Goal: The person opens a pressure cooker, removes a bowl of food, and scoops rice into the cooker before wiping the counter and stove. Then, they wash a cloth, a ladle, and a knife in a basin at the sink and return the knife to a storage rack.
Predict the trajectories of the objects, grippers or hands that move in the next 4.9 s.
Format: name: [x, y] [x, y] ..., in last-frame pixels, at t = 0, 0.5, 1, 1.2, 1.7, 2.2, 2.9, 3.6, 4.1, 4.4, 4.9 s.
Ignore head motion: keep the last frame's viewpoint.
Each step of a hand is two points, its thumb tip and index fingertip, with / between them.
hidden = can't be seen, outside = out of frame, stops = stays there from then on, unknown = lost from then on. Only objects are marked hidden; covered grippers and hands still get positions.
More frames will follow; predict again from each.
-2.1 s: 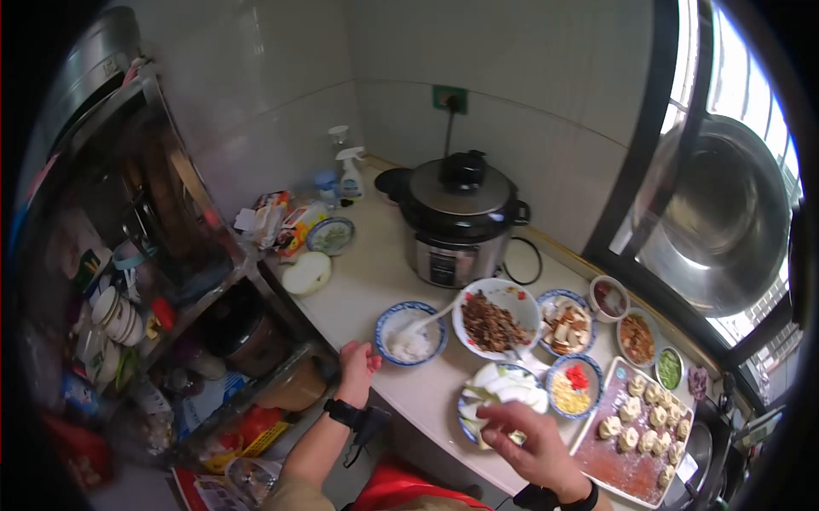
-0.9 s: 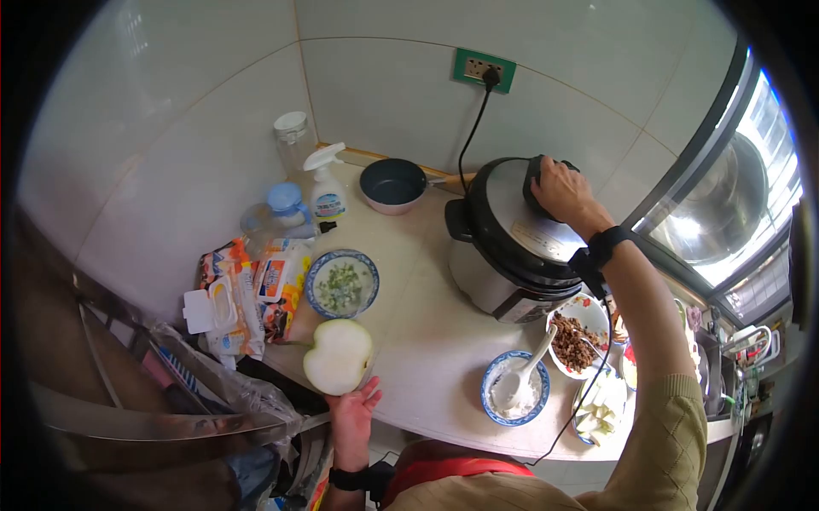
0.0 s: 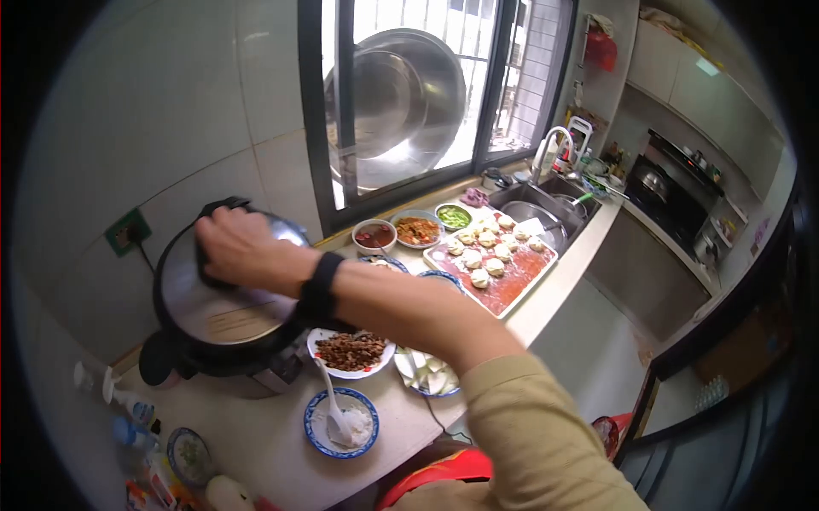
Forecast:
black and steel pressure cooker lid: [233, 287] [408, 271] [160, 468] [180, 458] [191, 425] [205, 420] stops
purple cloth: [473, 197] [473, 197] [473, 197] [473, 197] [473, 197] [473, 197] [473, 197] [473, 197] [483, 190] [489, 186] [572, 184]
left hand: outside/[257, 507] [291, 509]/outside outside outside outside outside [358, 451]/[345, 435] unknown
right hand: [211, 268]/[214, 232] [407, 242]/[402, 219] [143, 461]/[128, 434] [158, 445]/[152, 425] [173, 422]/[172, 403] [187, 449]/[174, 434] [522, 348]/[519, 347] unknown

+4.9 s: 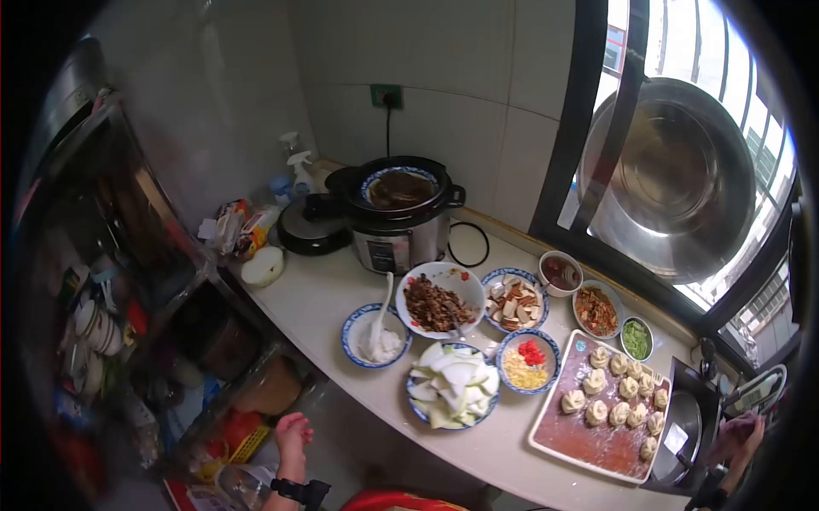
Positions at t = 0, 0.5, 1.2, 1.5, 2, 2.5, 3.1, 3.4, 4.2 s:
blue-rimmed bowl of braised meat: [399, 189] [399, 189] [399, 189] [399, 189] [401, 191] [398, 184] [397, 170] [369, 167] [292, 280]
purple cloth: [733, 438] [349, 431] [315, 188] [360, 175] [362, 190] [359, 184] [355, 180] [324, 183] [271, 310]
left hand: [302, 420]/[299, 415] [331, 430]/[346, 387] [317, 176]/[315, 168] [363, 167]/[361, 164] [378, 176]/[377, 180] [372, 182]/[372, 182] [369, 173]/[368, 173] [339, 171]/[339, 170] [277, 293]/[280, 291]
right hand: [754, 418]/[750, 413] [359, 440]/[363, 404] [385, 396]/[385, 390] [409, 400]/[408, 394] [384, 390]/[388, 386] [385, 381]/[390, 377] [397, 374]/[399, 371] [392, 373]/[395, 369] [384, 414]/[385, 412]

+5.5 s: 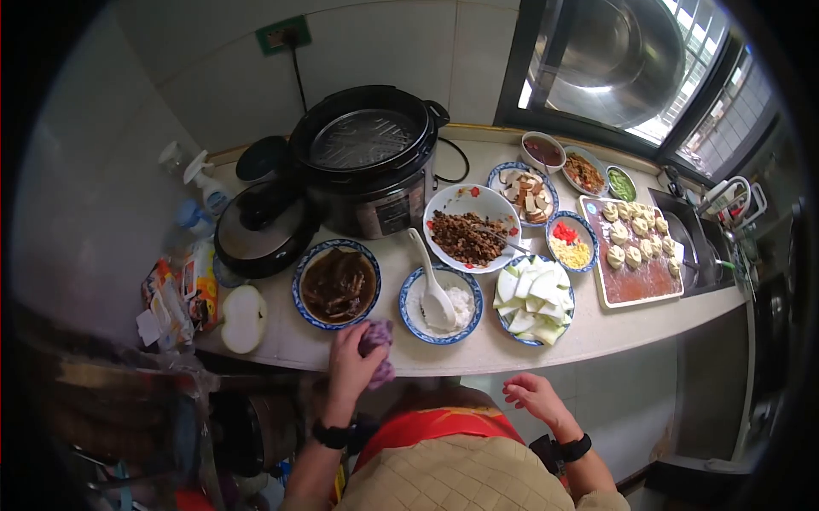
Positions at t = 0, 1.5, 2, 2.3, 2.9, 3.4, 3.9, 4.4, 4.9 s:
blue-rimmed bowl of rice: [440, 304] [386, 275] [365, 126] [362, 133] [370, 136] stops
white rice paddle: [433, 289] [416, 247] [448, 73] [424, 90] [390, 116] [408, 120] [380, 113] [361, 118] [356, 116]
left hand: [371, 344]/[365, 327] [348, 287]/[346, 264] [323, 142]/[321, 128] [329, 140]/[328, 137] [364, 97]/[360, 89] [340, 113]/[342, 114] [354, 90]/[356, 90] [338, 109]/[345, 103] [336, 112]/[340, 108]
right hand: [510, 388]/[506, 388] [486, 269]/[489, 264] [523, 112]/[522, 110] [485, 107]/[487, 104] [435, 128]/[437, 132] [446, 132]/[452, 137] [415, 131]/[419, 128] [396, 131]/[396, 124] [394, 129]/[394, 122]

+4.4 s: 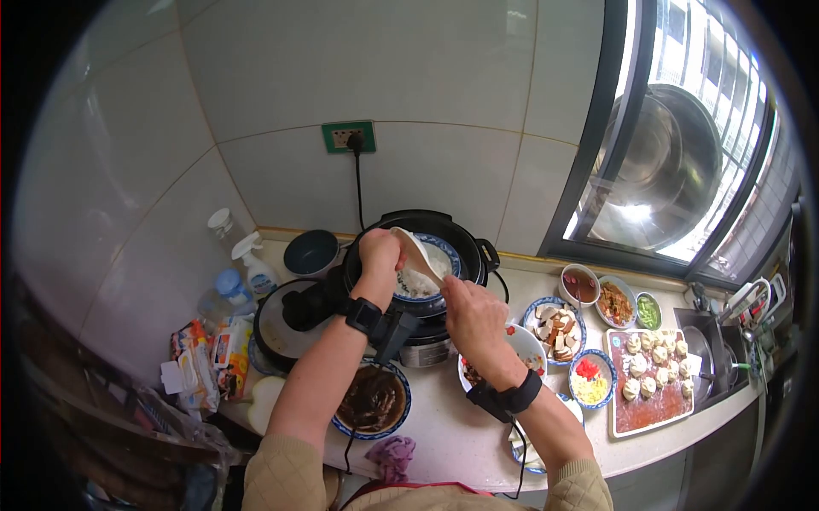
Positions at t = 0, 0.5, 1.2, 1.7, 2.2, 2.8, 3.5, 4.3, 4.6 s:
black and steel pressure cooker lid: [297, 319] [297, 319] [297, 319] [297, 319] [297, 319] [290, 324] [221, 295] [401, 266] [407, 266]
white rice paddle: [416, 255] [412, 254] [445, 236] [446, 264] [417, 237] [216, 365] [257, 418] [273, 418] [276, 413]
left hand: [395, 244]/[403, 237] [393, 247]/[398, 242] [414, 249]/[417, 247] [405, 267]/[411, 261] [388, 273]/[393, 269] [233, 363]/[244, 370] [282, 422]/[295, 431] [299, 422]/[311, 428] [303, 419]/[314, 425]
right hand: [450, 294]/[451, 287] [449, 292]/[450, 285] [477, 279]/[477, 272] [481, 313]/[474, 293] [442, 305]/[440, 279] [286, 316]/[292, 294] [228, 267]/[238, 225] [407, 245]/[390, 215] [394, 237]/[409, 219]

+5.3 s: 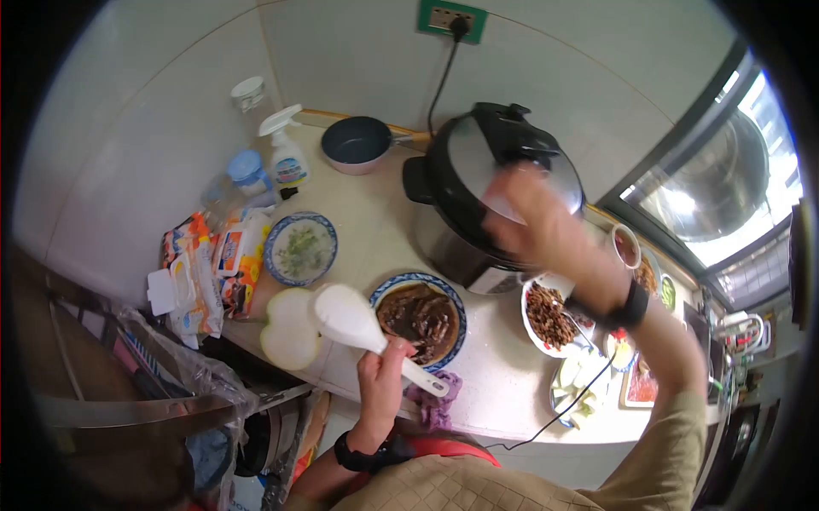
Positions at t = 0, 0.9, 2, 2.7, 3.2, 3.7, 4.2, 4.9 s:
purple cloth: [435, 399] [443, 390] hidden [582, 396] [647, 416] [688, 394] [663, 371] [673, 355]
white rice paddle: [357, 326] [583, 352] [629, 371] [687, 466] [698, 467] [721, 406] [712, 372] [690, 363]
left hand: [399, 343]/[408, 352] [449, 407]/[438, 391] [382, 221]/[379, 215] [596, 395]/[602, 374] [646, 423]/[647, 419] [691, 390]/[693, 384] [666, 373]/[668, 358] [677, 360]/[675, 359]
right hand: [497, 223]/[496, 201] [572, 391]/[553, 384] [582, 429]/[573, 419] [648, 484]/[643, 481] [665, 486]/[663, 484] [701, 423]/[698, 422] [698, 386]/[695, 386] [678, 369]/[673, 369]

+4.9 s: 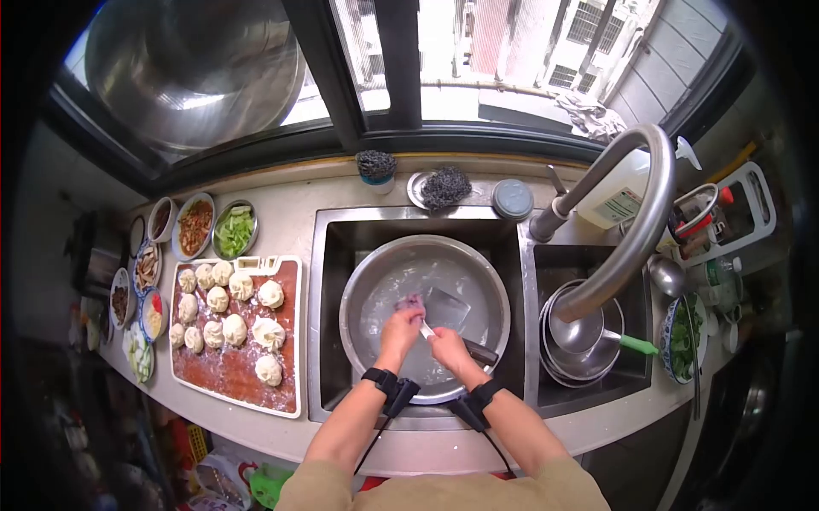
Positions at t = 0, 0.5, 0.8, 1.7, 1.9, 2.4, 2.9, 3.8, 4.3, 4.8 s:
purple cloth: [409, 308] [418, 299] [404, 286] [400, 307] [404, 328] [455, 326] [400, 330] [385, 319] [425, 359] [457, 359]
white rice paddle: [425, 328] [435, 321] [445, 302] [448, 327] [448, 327] [448, 327] [448, 327] [448, 327] [448, 327] hidden
steel cleaver with dark handle: [449, 313] [449, 313] [449, 313] [479, 327] [483, 331] [480, 366] [483, 381] [465, 346] [484, 331] hidden
left hand: [418, 319]/[421, 314] [428, 324]/[429, 323] [402, 307]/[401, 297] [393, 314]/[390, 313] [399, 304]/[404, 319] [442, 322]/[446, 320] [382, 305]/[386, 318] [373, 305]/[381, 308] [407, 341]/[424, 347] [449, 356]/[440, 344]
right hand: [431, 335]/[430, 334] [437, 332]/[433, 334] [456, 341]/[457, 330] [488, 368]/[488, 341] [501, 376]/[501, 350] [493, 402]/[496, 399] [517, 422]/[515, 405] [484, 398]/[481, 381] [476, 378]/[481, 364] [449, 355]/[450, 337]

